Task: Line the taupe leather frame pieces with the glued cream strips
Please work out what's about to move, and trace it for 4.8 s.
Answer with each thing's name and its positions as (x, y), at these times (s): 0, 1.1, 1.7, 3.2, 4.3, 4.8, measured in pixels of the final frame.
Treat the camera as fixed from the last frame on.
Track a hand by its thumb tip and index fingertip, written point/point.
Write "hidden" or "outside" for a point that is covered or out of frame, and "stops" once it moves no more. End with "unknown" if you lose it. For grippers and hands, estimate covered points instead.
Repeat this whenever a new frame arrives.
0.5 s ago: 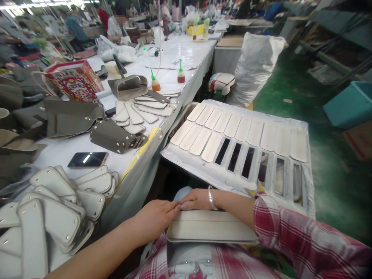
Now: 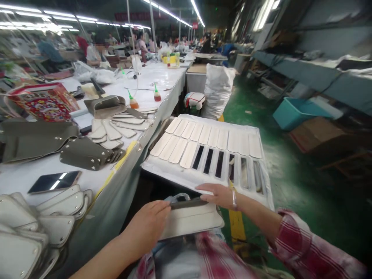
taupe leather bag frame with cream bottom: (189, 219) (178, 222) (176, 220) (177, 218) (190, 216) (171, 216)
left hand: (161, 221)/(172, 212) (200, 226)/(200, 228) (199, 228)/(198, 232) (147, 232)/(147, 236) (182, 233)/(184, 205) (204, 214)/(201, 197)

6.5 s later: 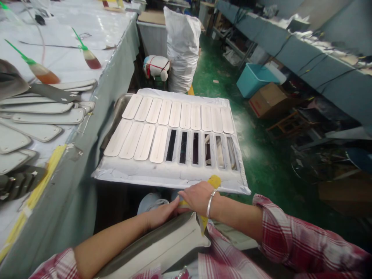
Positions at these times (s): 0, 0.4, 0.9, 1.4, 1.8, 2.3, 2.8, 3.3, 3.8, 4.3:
taupe leather bag frame with cream bottom: (160, 248) (160, 246) (159, 254) (157, 257) (163, 258) (166, 274) (175, 265) (147, 278) outside outside
yellow plastic scraper tool: (203, 211) (203, 212) (205, 216) (208, 218) (215, 223) (228, 234) (238, 252) (231, 248) (222, 245) (216, 242)
left hand: (179, 197)/(191, 215) (180, 200)/(182, 217) (181, 205)/(176, 221) (184, 213)/(188, 223) (194, 217)/(199, 221) (205, 234)/(199, 217) (207, 236)/(200, 210) (199, 245)/(204, 210) (190, 248)/(208, 216) (183, 256)/(205, 219)
right hand: (180, 197)/(186, 198) (181, 195)/(190, 200) (180, 200)/(189, 204) (182, 207)/(190, 209) (187, 209)/(195, 211) (205, 216)/(211, 219) (235, 242)/(226, 246) (236, 254)/(233, 251) (223, 246)/(221, 243) (213, 242)/(214, 242)

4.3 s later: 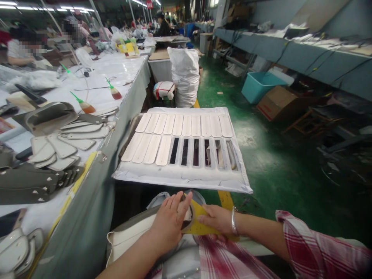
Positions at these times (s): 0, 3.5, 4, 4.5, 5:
taupe leather bag frame with cream bottom: (141, 234) (147, 223) (141, 226) (127, 234) (126, 252)
yellow plastic scraper tool: (201, 219) (124, 223) (138, 223) (150, 208) (145, 257)
left hand: (174, 229)/(189, 196) (99, 245)/(114, 233) (102, 232)/(114, 220) (97, 242)/(115, 226) (93, 257)/(111, 236)
right hand: (198, 218)/(201, 220) (97, 233)/(116, 222) (115, 224)/(131, 217) (138, 205)/(155, 206) (141, 266)/(146, 248)

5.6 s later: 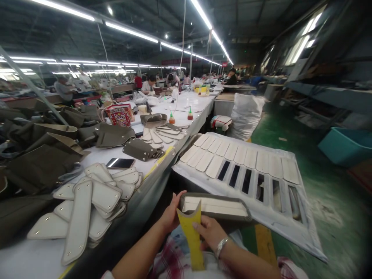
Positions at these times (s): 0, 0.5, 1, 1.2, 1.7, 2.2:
taupe leather bag frame with cream bottom: (215, 208) (214, 208) (216, 200) (216, 201) (217, 207) (223, 207)
yellow plastic scraper tool: (192, 232) (184, 225) (188, 215) (190, 212) (190, 222) (202, 213)
left hand: (178, 193)/(187, 192) (174, 194)/(185, 192) (182, 186)/(188, 188) (183, 187)/(187, 189) (202, 196)/(199, 193) (193, 183)/(194, 183)
right hand: (193, 224)/(193, 226) (185, 218)/(182, 222) (190, 209)/(184, 219) (191, 206)/(186, 217) (189, 216)/(185, 219) (207, 207)/(203, 215)

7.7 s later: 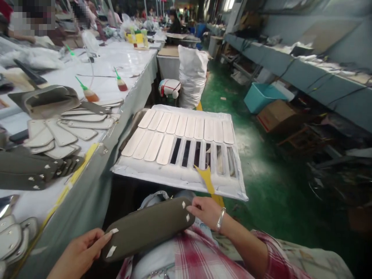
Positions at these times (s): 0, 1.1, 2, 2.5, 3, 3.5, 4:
studded taupe base panel with cream underside: (149, 228) (147, 228) (141, 229) (141, 228) (147, 226) (153, 227) (151, 220)
left hand: (112, 233)/(101, 247) (187, 227)/(184, 198) (92, 245)/(92, 256) (103, 240)/(95, 251) (104, 240)/(95, 243) (152, 248)/(147, 206) (150, 240)/(143, 209)
right hand: (189, 208)/(197, 213) (190, 206)/(197, 211) (127, 254)/(122, 215) (119, 250)/(114, 220) (128, 255)/(111, 236) (157, 209)/(161, 201) (151, 221)/(164, 206)

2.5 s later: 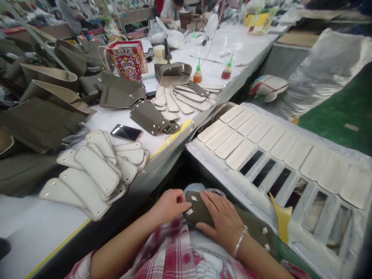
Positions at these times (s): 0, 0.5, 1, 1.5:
left hand: (190, 204)/(182, 207) (189, 204)/(183, 201) (221, 245)/(232, 207) (222, 237)/(226, 206)
right hand: (198, 222)/(201, 195) (203, 232)/(198, 207) (240, 216)/(240, 210) (230, 222)/(242, 218)

